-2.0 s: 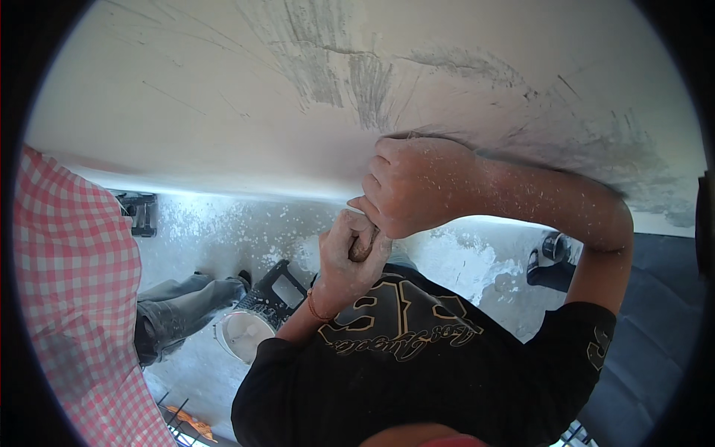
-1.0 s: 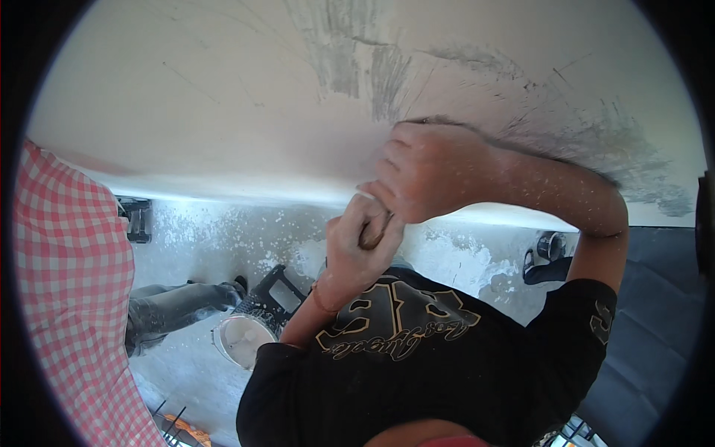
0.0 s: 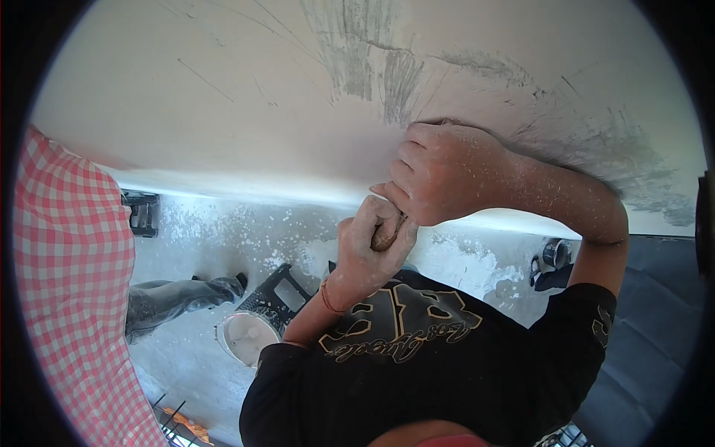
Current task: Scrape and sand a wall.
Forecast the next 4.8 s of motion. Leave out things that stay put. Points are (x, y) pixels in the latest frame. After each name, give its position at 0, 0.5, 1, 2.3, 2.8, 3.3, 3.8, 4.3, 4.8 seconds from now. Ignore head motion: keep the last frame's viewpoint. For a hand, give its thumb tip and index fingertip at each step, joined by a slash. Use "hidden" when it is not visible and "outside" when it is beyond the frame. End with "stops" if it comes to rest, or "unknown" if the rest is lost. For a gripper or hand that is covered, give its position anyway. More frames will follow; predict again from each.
metal scraper with wooden handle: (391, 227) (386, 227) (376, 223) (366, 219) (368, 225) (369, 219) (356, 214) (357, 211) (359, 218)
left hand: (414, 218)/(389, 226) (406, 219)/(381, 224) (400, 215)/(375, 219) (390, 207)/(363, 215) (391, 216)/(365, 220) (395, 212)/(368, 218) (385, 205)/(355, 211) stops
right hand: (401, 179)/(422, 175) (395, 184)/(414, 176) (383, 176)/(402, 168) (377, 169)/(394, 161) (379, 179)/(394, 171) (380, 169)/(394, 162) (372, 161)/(388, 153) (370, 162)/(384, 155) (375, 165)/(385, 158)

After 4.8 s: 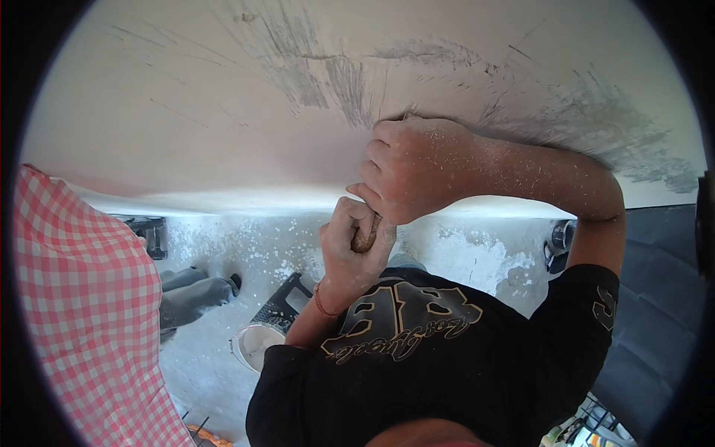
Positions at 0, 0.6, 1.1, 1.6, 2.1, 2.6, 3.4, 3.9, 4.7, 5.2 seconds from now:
metal scraper with wooden handle: (370, 228) (374, 227) (377, 231) (384, 231) (387, 236) (394, 239) (374, 227) (367, 215) (433, 198) (490, 207)
left hand: (390, 216)/(364, 226) (396, 216)/(370, 226) (398, 220)/(375, 228) (400, 217)/(384, 227) (410, 221)/(387, 233) (415, 226)/(390, 237) (398, 216)/(373, 232) (388, 206)/(364, 219) (450, 202)/(427, 204) (495, 219)/(484, 209)
right hand: (380, 178)/(389, 170) (383, 179)/(399, 172) (391, 186)/(405, 182) (385, 183)/(412, 180) (387, 192)/(408, 186) (394, 191)/(412, 187) (384, 183)/(399, 181) (376, 178)/(399, 179) (448, 169)/(464, 171) (501, 185)/(512, 186)

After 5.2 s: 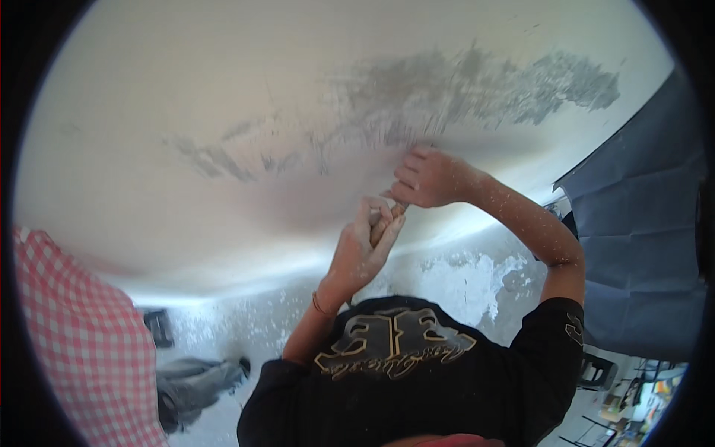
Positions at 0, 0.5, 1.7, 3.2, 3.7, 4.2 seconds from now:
metal scraper with wooden handle: (392, 213) (318, 260) (311, 212) (305, 217) stops
left hand: (397, 222)/(382, 217) (325, 255)/(307, 249) (313, 228)/(325, 231) (313, 242)/(296, 208) (312, 243)/(298, 211) (308, 246)/(293, 210)
right hand: (401, 191)/(411, 187) (316, 229)/(323, 222) (308, 176)/(294, 197) (306, 180)/(288, 193) (308, 176)/(294, 195) (306, 179)/(292, 199)

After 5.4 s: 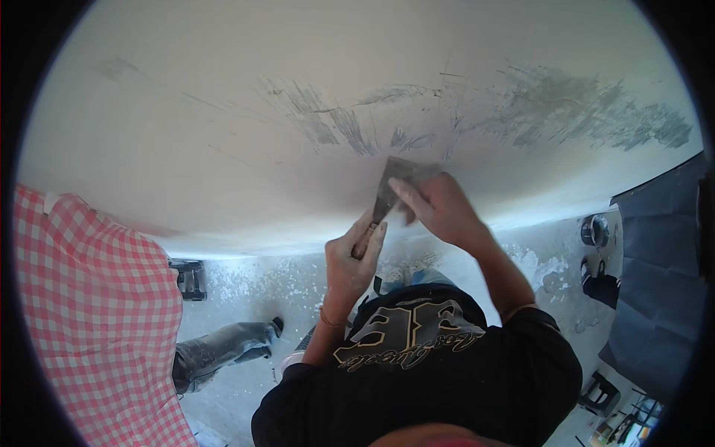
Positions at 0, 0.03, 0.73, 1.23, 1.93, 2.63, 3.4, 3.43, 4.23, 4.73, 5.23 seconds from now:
metal scraper with wooden handle: (382, 206) (376, 204) (373, 230) (370, 232) (361, 239) (347, 232) (345, 258) (345, 258) (351, 237) (365, 248) (355, 247)
left hand: (380, 226)/(374, 203) (373, 224)/(368, 207) (344, 251)/(356, 208) (326, 234)/(349, 217) (312, 252)/(343, 228) (290, 237)/(332, 210) (321, 261)/(329, 230) (319, 260)/(328, 230) (334, 218)/(348, 212) (354, 236)/(372, 231) (385, 247)/(364, 230)
right hand: (400, 192)/(411, 200) (398, 202)/(417, 206) (373, 238)/(380, 200) (371, 248)/(385, 200) (364, 210)/(370, 200) (359, 211)/(372, 197) (346, 235)/(370, 216) (346, 235)/(369, 215) (350, 219)/(370, 202) (368, 226)/(383, 206) (363, 223)/(382, 207)

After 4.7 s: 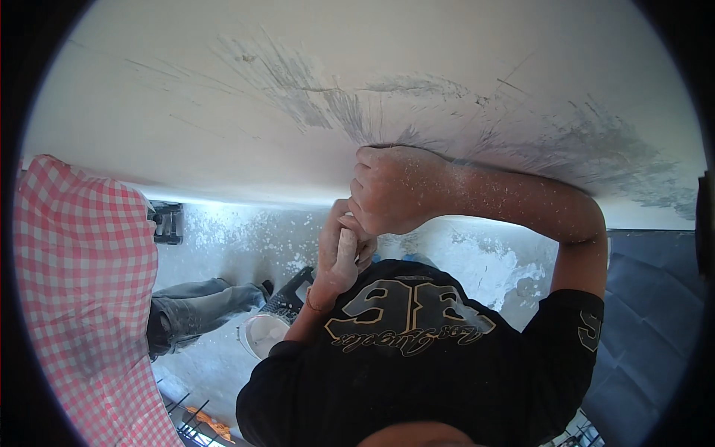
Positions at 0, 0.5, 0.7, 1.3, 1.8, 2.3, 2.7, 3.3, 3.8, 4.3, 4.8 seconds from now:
metal scraper with wooden handle: (360, 240) (349, 236) (343, 235) (339, 242) (332, 247) (340, 237) (314, 235) (346, 225) (302, 239) (338, 191) (404, 199)
left hand: (351, 229)/(370, 222) (381, 241)/(360, 217) (377, 234)/(355, 209) (362, 231)/(357, 224) (288, 220)/(335, 242) (289, 210)/(347, 234) (269, 204)/(312, 234) (304, 184)/(338, 233) (269, 210)/(307, 244) (293, 193)/(340, 219) (357, 199)/(390, 248)
right hand: (367, 216)/(388, 197) (362, 211)/(386, 199) (350, 208)/(377, 195) (356, 222)/(377, 210) (352, 217)/(367, 208) (366, 198)/(374, 192) (326, 206)/(343, 196) (362, 189)/(376, 179) (309, 217)/(323, 203) (333, 215)/(346, 206) (387, 224)/(401, 215)

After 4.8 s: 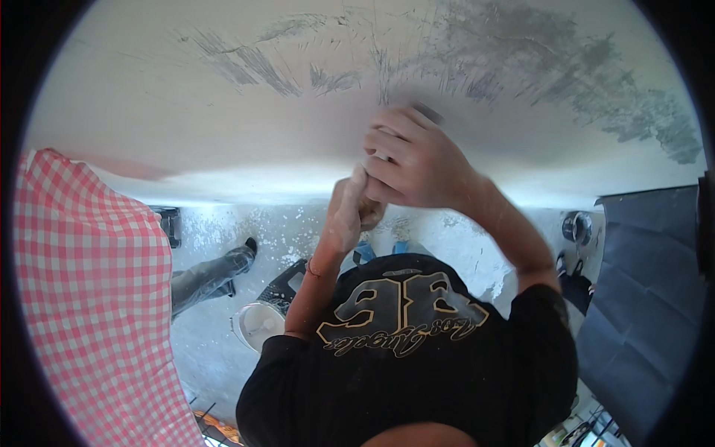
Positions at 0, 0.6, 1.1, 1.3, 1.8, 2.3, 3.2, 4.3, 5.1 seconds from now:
metal scraper with wooden handle: (385, 159) (478, 212) (486, 185) (516, 169) (509, 160) (508, 160) (510, 166) (533, 153) (501, 170)
left hand: (345, 162)/(377, 206) (468, 224)/(462, 251) (487, 197)/(486, 207) (508, 177)/(504, 190) (501, 168)/(502, 168) (499, 170)/(492, 156) (504, 175)/(498, 160) (527, 163)/(517, 138) (491, 177)/(500, 183)
right hand: (372, 179)/(383, 170) (490, 181)/(491, 167) (491, 164)/(467, 169) (534, 153)/(511, 145) (520, 148)/(504, 152) (521, 146)/(509, 154) (522, 150)/(509, 158) (551, 132)/(535, 141) (504, 152)/(492, 158)

